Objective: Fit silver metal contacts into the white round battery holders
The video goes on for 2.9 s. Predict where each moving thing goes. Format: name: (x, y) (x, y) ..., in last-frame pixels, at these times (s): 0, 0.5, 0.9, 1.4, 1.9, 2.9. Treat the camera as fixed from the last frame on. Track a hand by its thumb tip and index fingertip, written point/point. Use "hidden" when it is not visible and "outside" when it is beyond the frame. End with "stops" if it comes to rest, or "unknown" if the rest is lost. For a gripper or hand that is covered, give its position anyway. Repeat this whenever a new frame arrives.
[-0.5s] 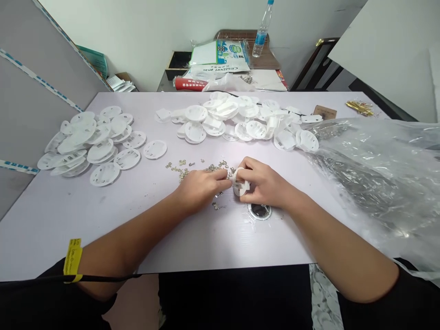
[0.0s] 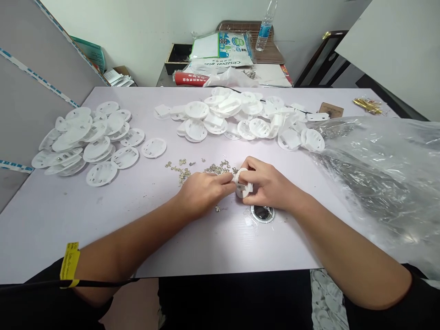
white round battery holder: (242, 183) (248, 171) (240, 169) (242, 181) (241, 185) (244, 173)
left hand: (215, 187)/(224, 192) (224, 179)/(234, 172) (232, 177)/(224, 176) (236, 178)/(228, 180) (237, 181)/(229, 183) (230, 173)/(223, 174)
right hand: (246, 193)/(246, 189) (248, 181)/(252, 172) (241, 169)/(238, 180) (234, 183)/(236, 173) (237, 176)/(232, 177) (241, 179)/(241, 175)

